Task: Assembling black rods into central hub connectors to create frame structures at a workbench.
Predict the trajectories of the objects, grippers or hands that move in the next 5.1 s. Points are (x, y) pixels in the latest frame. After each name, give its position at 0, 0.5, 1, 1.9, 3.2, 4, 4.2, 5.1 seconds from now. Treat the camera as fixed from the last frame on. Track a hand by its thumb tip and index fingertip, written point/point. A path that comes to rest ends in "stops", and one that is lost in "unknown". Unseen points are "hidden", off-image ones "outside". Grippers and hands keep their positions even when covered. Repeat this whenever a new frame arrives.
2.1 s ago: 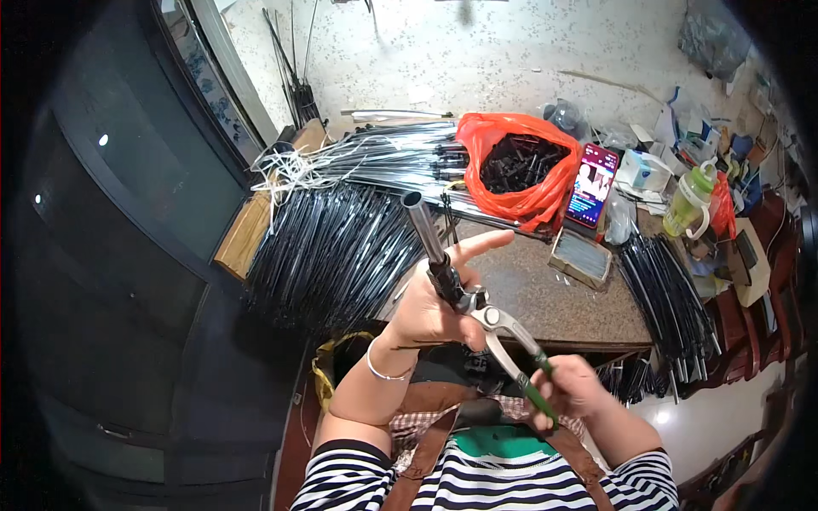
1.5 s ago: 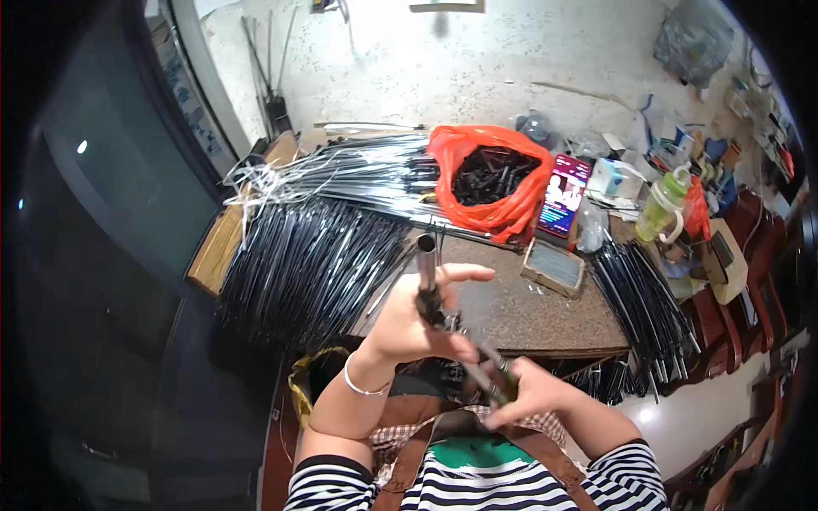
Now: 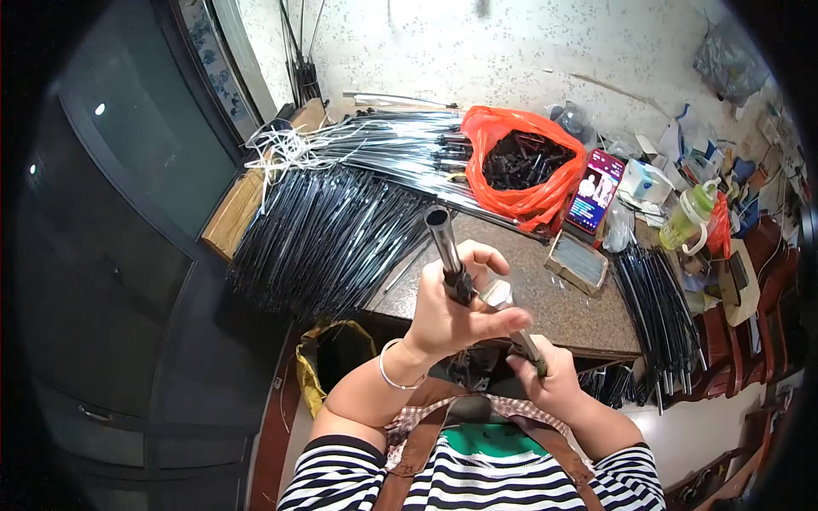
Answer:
green-handled pliers: (518, 332) (542, 279) (537, 291) (568, 305) stops
assembled umbrella frame: (458, 284) (456, 280) (444, 279) (662, 305) hidden hidden hidden hidden
bundle of black ribs: hidden hidden hidden hidden (501, 246) (557, 266) (545, 254) (516, 312)
left hand: (526, 325)/(509, 290) (523, 310)/(518, 264) (425, 307)/(500, 293) (442, 287)/(433, 270) (501, 288)/(489, 273) (445, 269)/(435, 253) (457, 273)/(443, 249) (509, 433)/(501, 431)
right hand: (518, 378)/(519, 361) (554, 337)/(559, 326) (542, 335)/(561, 317) (674, 325)/(686, 326) (583, 328)/(580, 311) (603, 233)/(600, 217) (579, 218)/(572, 207) (535, 364)/(526, 380)

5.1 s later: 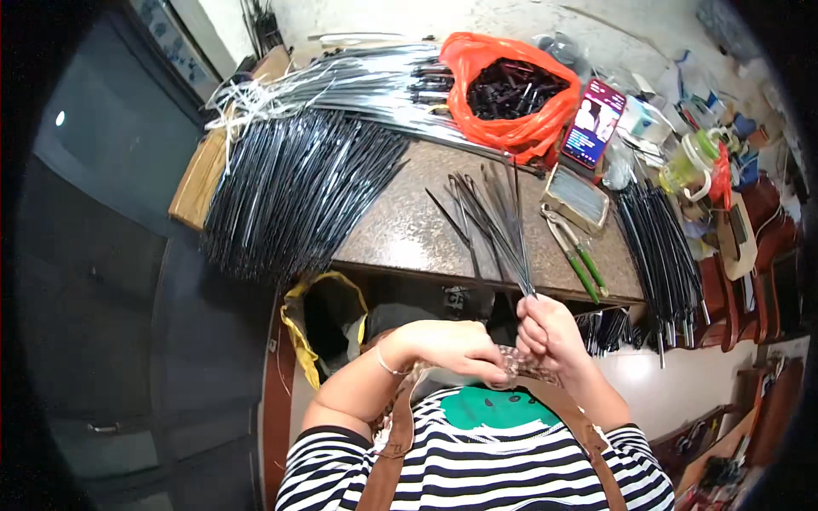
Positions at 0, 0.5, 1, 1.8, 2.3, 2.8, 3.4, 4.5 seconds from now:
bundle of black ribs: (511, 255) (517, 241) (417, 149) (521, 267) (524, 235) (495, 233) (516, 236) (495, 233)
left hand: (511, 387)/(502, 384) (482, 269)/(493, 270) (422, 120)/(433, 103) (544, 331)/(543, 330) (512, 303)/(505, 292) (513, 252)/(522, 242) (469, 254)/(478, 241) (498, 272)/(510, 249)
right hand: (535, 312)/(526, 329) (543, 315)/(528, 295) (533, 324)/(529, 314) (559, 253)/(567, 198) (546, 195)/(540, 207) (512, 284)/(519, 289) (520, 291)/(521, 299) (513, 279)/(508, 286)

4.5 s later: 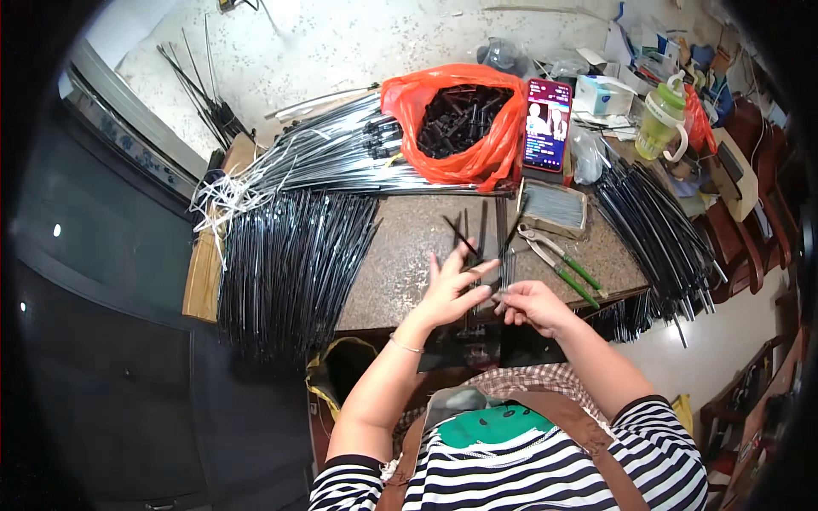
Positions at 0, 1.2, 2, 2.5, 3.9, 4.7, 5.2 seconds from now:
bundle of black ribs: (483, 266) (478, 265) (501, 266) (483, 267) (473, 267) (467, 268) (478, 276)
left hand: (496, 303)/(502, 276) (493, 301)/(507, 283) (448, 313)/(464, 290) (457, 313)/(477, 298) (483, 305)/(482, 281) (484, 290)/(492, 279) (503, 289)/(510, 281)
right hand: (512, 306)/(510, 313) (482, 318)/(484, 324) (513, 320)/(516, 322) (516, 325)/(519, 332) (506, 324)/(508, 290) (490, 294)/(502, 245) (490, 268)/(477, 253)

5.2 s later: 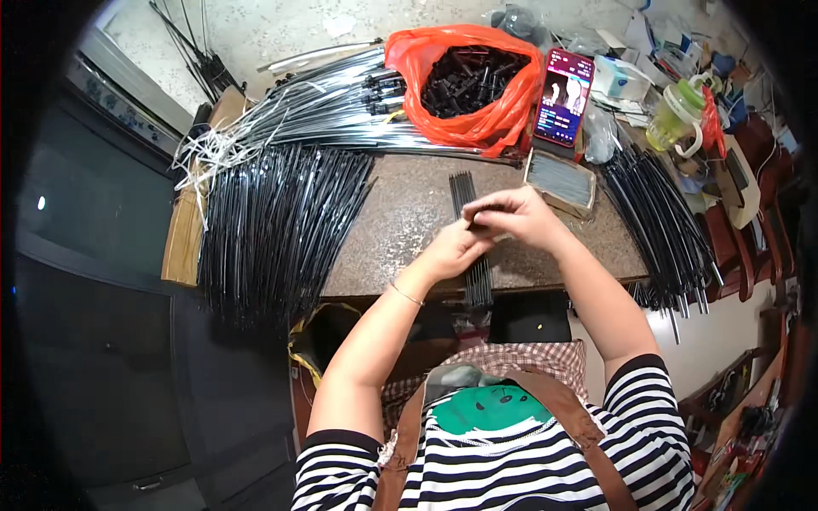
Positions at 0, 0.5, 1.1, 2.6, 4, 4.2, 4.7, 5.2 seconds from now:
bundle of black ribs: (473, 243) (476, 254) (472, 249) (471, 258) (446, 322) (437, 331) (437, 341) (442, 339)
thin tie wire: hidden hidden hidden (476, 247) (437, 385) (411, 415) (416, 426) (420, 418)
left hand: (497, 258)/(505, 251) (505, 277)/(515, 258) (509, 251)/(518, 245) (500, 270)/(502, 259) (465, 363)/(477, 312) (464, 370)/(470, 322) (459, 352)/(470, 332) (468, 373)/(472, 328)
right hand: (488, 235)/(475, 219) (454, 226)/(460, 196) (556, 210)/(553, 202) (508, 260)/(494, 242) (560, 206)/(557, 200) (521, 280)/(512, 268) (514, 294)/(513, 288) (505, 283)/(504, 278)

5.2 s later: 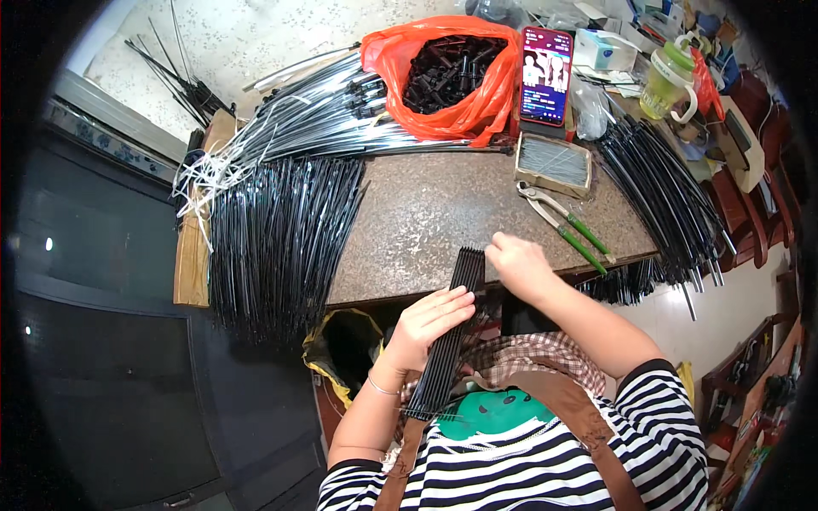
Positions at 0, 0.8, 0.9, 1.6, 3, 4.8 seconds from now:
bundle of black ribs: (447, 335) (403, 265) (431, 246) (560, 180) (504, 208) (478, 213)
metal shaft with black hub: hidden hidden hidden (378, 138) (386, 170) (426, 226)
thin tie wire: (478, 250) (399, 238) (412, 227) (591, 155) (473, 165) (497, 149)
left hand: (477, 366)/(477, 321) (470, 272)/(477, 285) (486, 258)/(488, 266) (399, 155)/(401, 155) (367, 126)/(370, 80) (482, 280)/(442, 193)
right hand: (508, 272)/(506, 267) (507, 280)/(484, 253) (507, 274)/(485, 237) (599, 184)/(559, 155) (538, 171)/(506, 112) (480, 210)/(473, 131)

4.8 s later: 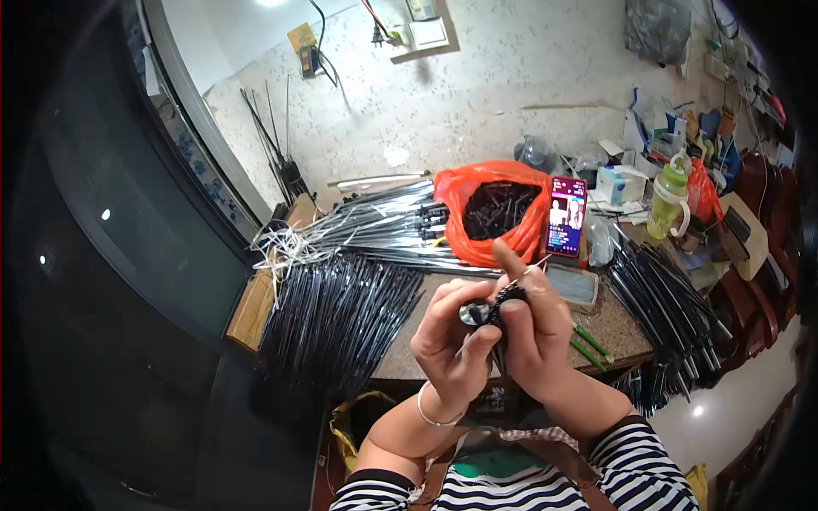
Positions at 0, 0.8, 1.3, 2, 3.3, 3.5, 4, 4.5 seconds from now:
green-handled pliers: (584, 342) (584, 342) (584, 342) (584, 342) (513, 359) (503, 379) (517, 377) (516, 396)
bundle of black ribs: (509, 313) (496, 276) (488, 284) (461, 347) (430, 351) (424, 362) (435, 359) (440, 363)
metal shaft with black hub: (478, 316) (485, 250) (474, 242) (457, 336) (426, 340) (421, 350) (434, 346) (444, 350)
left hand: (507, 349)/(489, 299) (492, 281)/(474, 246) (497, 272)/(481, 236) (502, 364)/(482, 349) (463, 355)/(448, 352) (469, 369)/(449, 359) (479, 369)/(463, 351) (483, 371)/(470, 348)
right hand: (510, 311)/(511, 263) (519, 274)/(521, 239) (508, 271)/(506, 249) (482, 361)/(486, 344) (564, 404)/(567, 389) (566, 415)/(558, 409) (567, 416)/(556, 404) (557, 436)/(550, 437)

